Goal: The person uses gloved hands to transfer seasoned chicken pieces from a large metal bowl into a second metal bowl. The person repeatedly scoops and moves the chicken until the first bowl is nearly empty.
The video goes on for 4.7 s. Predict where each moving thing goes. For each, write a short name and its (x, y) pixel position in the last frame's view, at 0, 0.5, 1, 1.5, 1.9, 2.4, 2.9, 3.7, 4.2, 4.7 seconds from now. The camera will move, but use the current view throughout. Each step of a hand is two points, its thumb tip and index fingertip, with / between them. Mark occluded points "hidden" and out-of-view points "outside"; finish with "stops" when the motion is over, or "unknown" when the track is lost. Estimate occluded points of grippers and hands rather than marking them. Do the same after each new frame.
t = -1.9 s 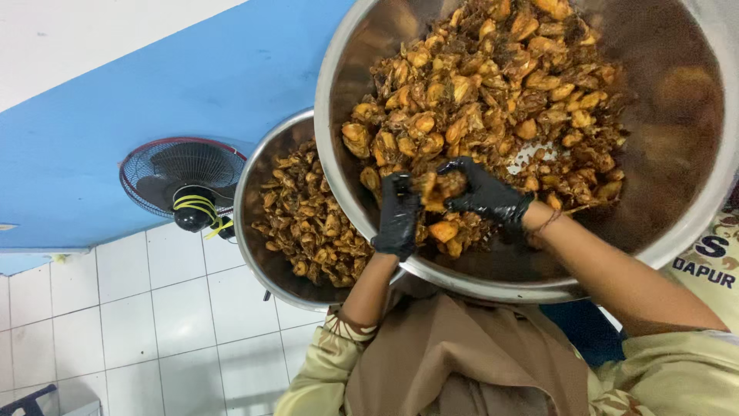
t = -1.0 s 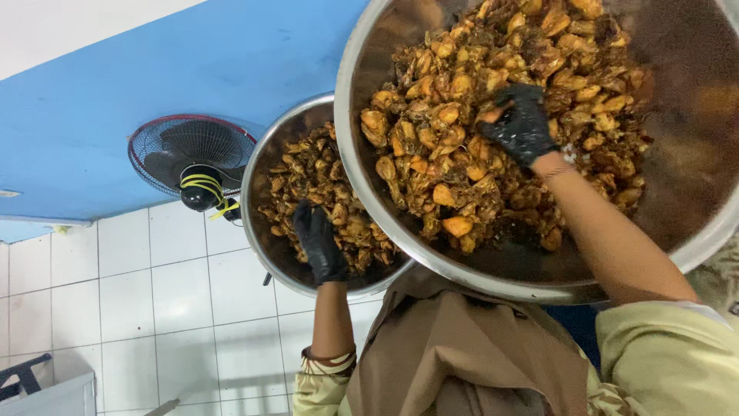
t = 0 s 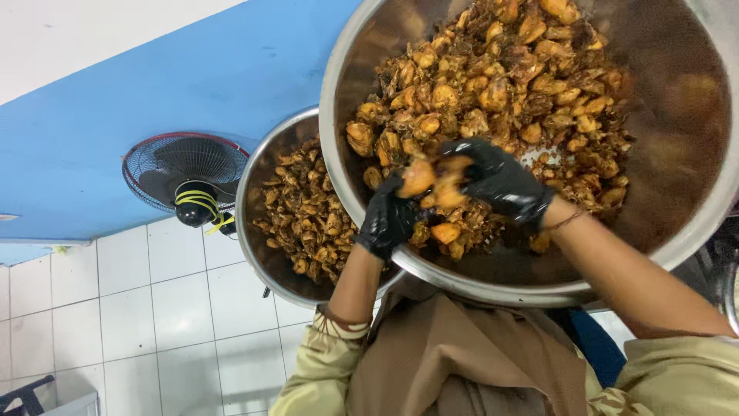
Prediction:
golden chicken piece: (425, 180) (315, 222) hidden hidden hidden hidden hidden hidden hidden hidden
tapered chicken piece: hidden hidden (416, 144) (364, 198) (353, 220) (301, 225) hidden hidden hidden hidden
seasoned chicken piece: hidden hidden hidden hidden (428, 137) (321, 226) hidden hidden hidden hidden
chicken drumstick: hidden hidden hidden hidden hidden hidden hidden (364, 183) (354, 190) (290, 218)
golden chicken piece: hidden hidden hidden hidden hidden hidden hidden hidden (396, 177) (313, 207)
left hand: (401, 172)/(414, 163) (286, 223)/(293, 205) (366, 184)/(375, 165) (340, 195)/(365, 183) (325, 206)/(358, 191) (274, 226)/(298, 209) (328, 197)/(330, 181) (377, 202)/(380, 195) (372, 200)/(388, 181) (293, 220)/(301, 209)
right hand: (454, 190)/(437, 149) (433, 142)/(406, 127) (436, 131)/(418, 121) (436, 152)/(420, 134) (424, 152)/(434, 148) (386, 165)/(380, 161) (356, 167)/(362, 169) (486, 97)/(507, 63) (404, 196)/(392, 166) (458, 142)/(475, 109)

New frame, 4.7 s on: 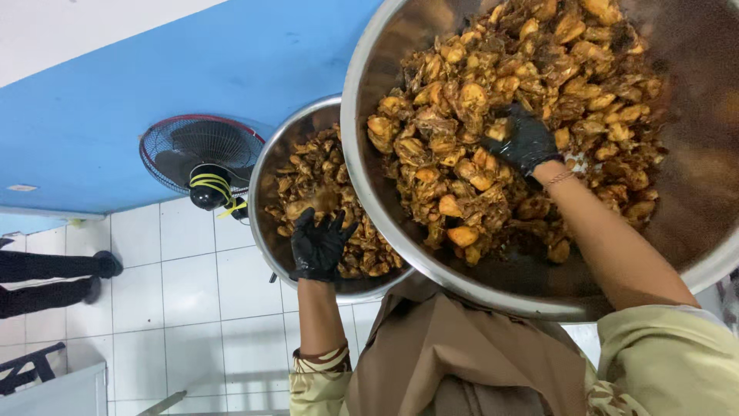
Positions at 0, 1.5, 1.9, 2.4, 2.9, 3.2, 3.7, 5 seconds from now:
browned chicken piece: hidden (412, 231) (336, 239) hidden hidden hidden hidden hidden
golden chicken piece: hidden (418, 181) (328, 208) hidden hidden hidden hidden hidden
seasoned chicken piece: hidden hidden hidden hidden hidden (444, 133) (359, 230) hidden
left hand: (307, 212)/(316, 201) (398, 211)/(413, 188) (319, 213)/(339, 199) (328, 210)/(327, 194) (399, 187)/(401, 174) (398, 183)/(401, 168) (353, 209)/(355, 194) (304, 227)/(327, 210)
right hand: (480, 144)/(500, 111) (416, 180)/(400, 182) (435, 125)/(437, 98) (478, 115)/(484, 83) (424, 157)/(434, 128) (434, 150)/(443, 118) (421, 208)/(404, 169) (355, 201)/(344, 175)

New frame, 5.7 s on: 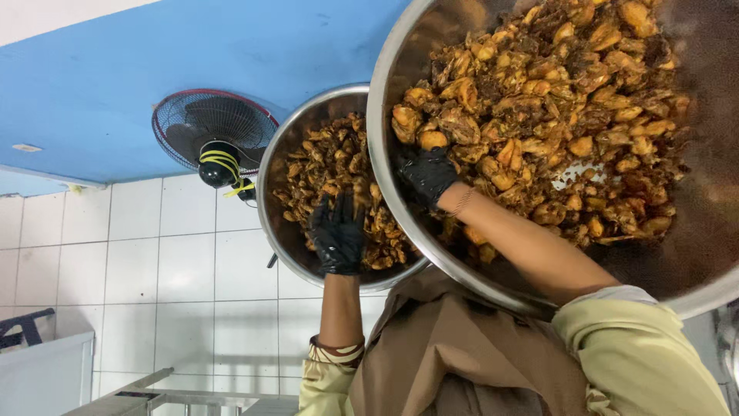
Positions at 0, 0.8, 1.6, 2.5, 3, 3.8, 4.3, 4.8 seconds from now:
oblong chicken piece: hidden hidden hidden (400, 150) (373, 209) hidden hidden hidden
left hand: (320, 205)/(326, 192) (417, 187)/(422, 179) (399, 171)/(433, 183) (370, 174)/(386, 161) (351, 187)/(382, 176) (303, 209)/(318, 193) (410, 178)/(431, 174) (408, 178)/(433, 182)
right hand: (406, 170)/(397, 159) (527, 109)/(527, 92) (467, 151)/(461, 138) (436, 134)/(437, 113) (426, 152)/(418, 124) (534, 152)/(515, 141) (474, 163)/(481, 145) (519, 150)/(513, 132)

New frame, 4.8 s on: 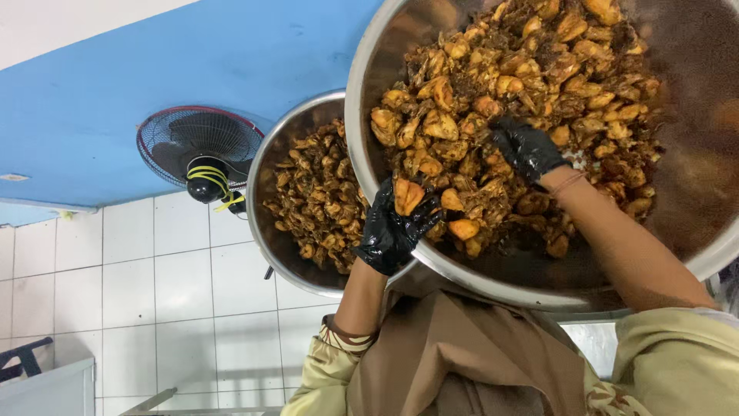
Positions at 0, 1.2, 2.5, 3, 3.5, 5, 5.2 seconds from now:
seasoned chicken piece: hidden hidden (429, 205) (427, 200) (431, 226) hidden hidden
left hand: (388, 179)/(414, 182) (296, 211)/(300, 197) (399, 187)/(421, 174) (401, 185)/(423, 178) (427, 191)/(445, 198) (405, 189)/(435, 182) (403, 187)/(437, 181)
right hand: (499, 144)/(493, 126) (491, 154)/(479, 146) (471, 166)/(454, 143) (470, 168)/(474, 136) (444, 188)/(429, 159) (490, 183)/(485, 169) (487, 205)/(480, 183)

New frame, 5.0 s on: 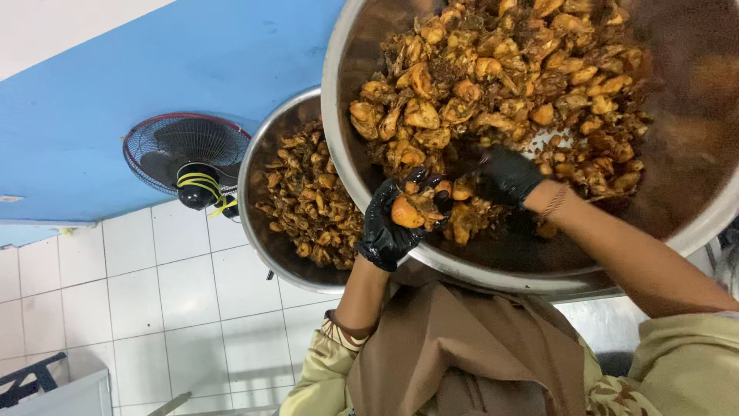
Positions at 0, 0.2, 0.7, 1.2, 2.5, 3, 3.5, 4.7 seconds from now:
orange chicken drumstick: (412, 211) (414, 211) (423, 218) (427, 223) (419, 217) (416, 215) (422, 230) hidden
left hand: (391, 182)/(420, 172) (388, 180)/(422, 171) (411, 185)/(437, 171) (413, 189)/(436, 186) (409, 189)/(428, 173) (411, 189)/(430, 178) (421, 222)/(427, 201) (396, 198)/(396, 175)
right hand: (479, 168)/(472, 154) (478, 190)/(470, 168) (494, 136)/(478, 147) (445, 195)/(431, 174) (515, 185)/(505, 172) (505, 168)/(502, 161) (493, 158)/(472, 149) (473, 187)/(455, 150)

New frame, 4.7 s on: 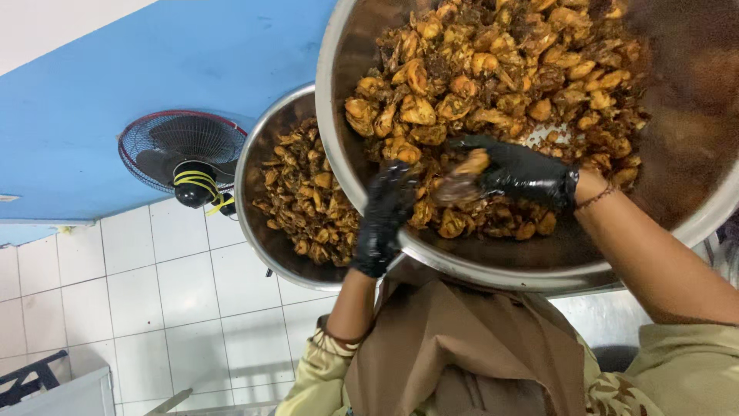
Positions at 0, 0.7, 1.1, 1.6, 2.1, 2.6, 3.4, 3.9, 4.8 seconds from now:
long chicken piece: (464, 176) (409, 189) (409, 192) (420, 189) (424, 185) (317, 200) hidden hidden hidden
browned chicken piece: hidden hidden hidden (489, 165) (455, 166) (328, 216) hidden hidden hidden
orange chicken piece: hidden hidden hidden hidden hidden hidden (444, 201) (424, 191) (416, 193)
left hand: (395, 196)/(394, 173) (395, 174)/(412, 168) (396, 172)/(414, 169) (409, 176)/(428, 170) (408, 176)/(433, 168) (290, 210)/(315, 183) (408, 182)/(418, 169) (410, 183)/(410, 166) (393, 172)/(411, 159)
right hand: (472, 183)/(453, 147) (483, 204)/(470, 190) (485, 200)/(481, 175) (510, 169)/(503, 146) (458, 193)/(450, 149) (454, 204)/(456, 208) (451, 203)/(441, 187) (454, 190)/(447, 172) (476, 181)/(468, 162)

